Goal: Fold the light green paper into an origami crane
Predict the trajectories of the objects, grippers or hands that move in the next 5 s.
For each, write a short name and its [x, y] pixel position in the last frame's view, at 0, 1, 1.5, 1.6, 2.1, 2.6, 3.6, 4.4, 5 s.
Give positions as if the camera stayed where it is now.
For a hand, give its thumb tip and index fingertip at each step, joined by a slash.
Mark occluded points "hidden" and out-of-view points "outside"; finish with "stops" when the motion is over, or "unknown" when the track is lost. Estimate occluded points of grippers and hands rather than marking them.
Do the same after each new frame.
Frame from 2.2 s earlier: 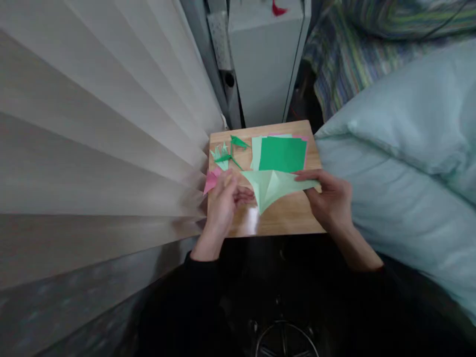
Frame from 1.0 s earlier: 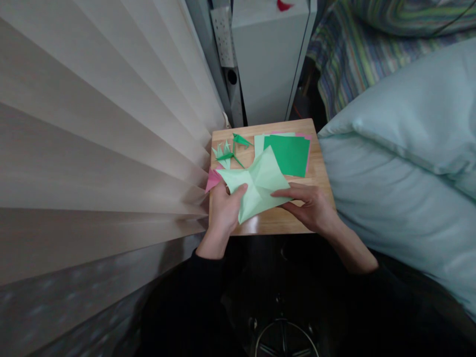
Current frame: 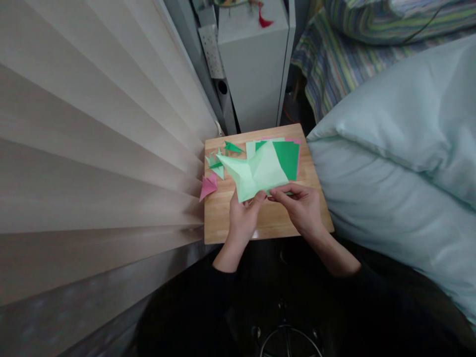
creased light green origami paper: [254, 174] [249, 175] [241, 178] [240, 178] [240, 178] [242, 182] [275, 230] [268, 228] [265, 230]
left hand: [268, 190]/[257, 180] [266, 192]/[255, 187] [256, 190]/[248, 188] [254, 190]/[246, 189] [257, 191]/[246, 189] [265, 194]/[252, 186] [279, 224]/[274, 215] [268, 206]/[267, 204] [268, 207]/[266, 212]
right hand: [269, 190]/[270, 194] [267, 192]/[270, 197] [260, 198]/[265, 187] [262, 197]/[267, 187] [264, 194]/[274, 182] [266, 193]/[277, 184] [270, 214]/[275, 200] [271, 205]/[277, 215] [270, 215]/[280, 218]

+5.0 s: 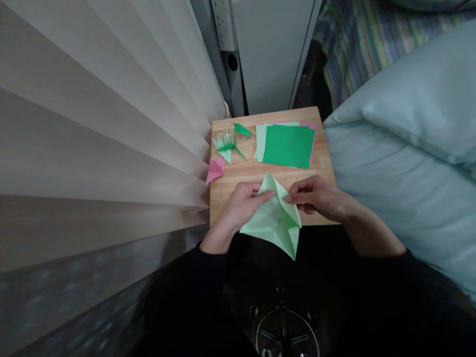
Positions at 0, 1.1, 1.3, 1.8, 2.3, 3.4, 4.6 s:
creased light green origami paper: [275, 216] [272, 220] [272, 218] [279, 226] [287, 222] [289, 220] [273, 228]
left hand: [280, 193]/[277, 198] [282, 194]/[272, 203] [281, 193]/[273, 201] [288, 200]/[277, 201] [286, 191]/[276, 194] [274, 189]/[276, 181] [269, 184]/[272, 179]
right hand: [283, 201]/[292, 205] [278, 203]/[293, 208] [278, 200]/[294, 206] [278, 193]/[285, 199] [280, 188]/[286, 199] [284, 198]/[291, 206] [276, 198]/[279, 206]

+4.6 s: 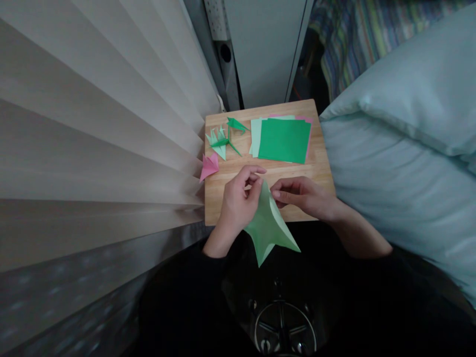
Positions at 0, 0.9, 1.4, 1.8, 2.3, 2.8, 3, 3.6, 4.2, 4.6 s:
creased light green origami paper: [267, 225] [275, 228] [277, 218] [268, 231] [268, 165] [267, 157] [260, 158] [267, 151] [258, 156] [251, 153]
left hand: [263, 180]/[266, 175] [274, 187]/[273, 180] [272, 193]/[272, 186] [271, 192]/[271, 174] [242, 157]/[265, 161] [259, 169]/[267, 160] [264, 170]/[264, 160] [290, 187]/[239, 151] [272, 175]/[255, 162] [269, 173]/[258, 170]
right hand: [269, 194]/[273, 203] [270, 208]/[277, 204] [280, 194]/[285, 192] [281, 207]/[273, 178] [291, 168]/[298, 160] [285, 169]/[290, 160] [279, 175]/[283, 166] [286, 166]/[288, 167] [269, 181]/[266, 164] [271, 178]/[274, 172]

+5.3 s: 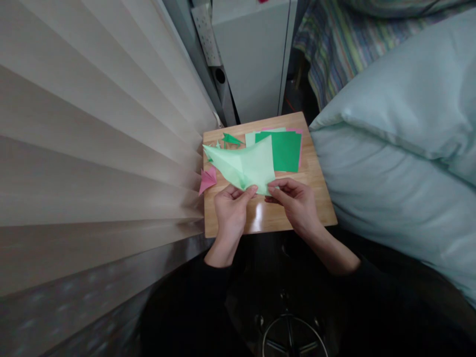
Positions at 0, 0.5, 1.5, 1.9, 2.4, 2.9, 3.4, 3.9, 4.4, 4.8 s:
left hand: [258, 185]/[251, 186] [256, 184]/[250, 189] [263, 187]/[245, 176] [263, 187]/[251, 182] [263, 188]/[252, 185] [263, 188]/[254, 186] [261, 188]/[254, 183] [256, 185]/[250, 183] stops
right hand: [267, 187]/[270, 188] [260, 195]/[266, 195] [261, 191]/[269, 198] [260, 193]/[269, 199] [260, 192]/[268, 196] [259, 193]/[267, 199] [259, 193]/[267, 199] [258, 196]/[269, 195] [262, 191]/[279, 187] [263, 190]/[267, 194]

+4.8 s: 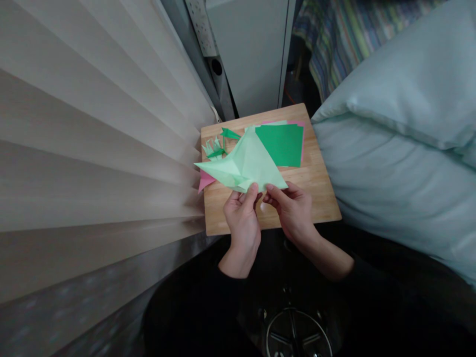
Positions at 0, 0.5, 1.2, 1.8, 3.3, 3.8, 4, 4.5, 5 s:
creased light green origami paper: [242, 165] [237, 172] [235, 171] [234, 170] [248, 161] [256, 163] [244, 169] [263, 179] [266, 179]
left hand: [260, 182]/[253, 181] [266, 184]/[253, 183] [265, 184]/[248, 178] [261, 183]/[248, 178] [253, 179]/[246, 191] [255, 180]/[250, 190] [248, 182]/[247, 189] [253, 193]/[250, 203] [258, 193]/[261, 201]
right hand: [266, 186]/[269, 190] [267, 185]/[272, 191] [268, 186]/[272, 191] [271, 184]/[273, 188] [264, 191]/[270, 200] [261, 194]/[267, 204] [272, 184]/[282, 177] [265, 192]/[267, 168] [263, 191]/[259, 183]

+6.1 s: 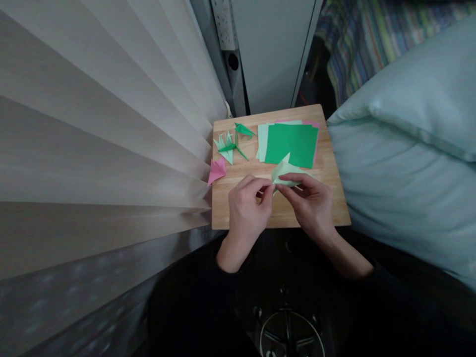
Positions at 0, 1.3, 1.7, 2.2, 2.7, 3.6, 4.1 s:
creased light green origami paper: [283, 174] [280, 164] [278, 163] [257, 159] [264, 173] [269, 179] [265, 180]
left hand: [273, 186]/[278, 191] [273, 181]/[270, 185] [269, 178]/[267, 182] [262, 177]/[258, 179] [283, 186]/[278, 182] [286, 189]/[284, 191] [291, 187]/[285, 191]
right hand: [277, 185]/[280, 180] [285, 187]/[286, 177] [282, 190]/[284, 176] [274, 187]/[289, 171] [281, 180]/[284, 190] [286, 175]/[291, 191] [283, 177]/[289, 193]

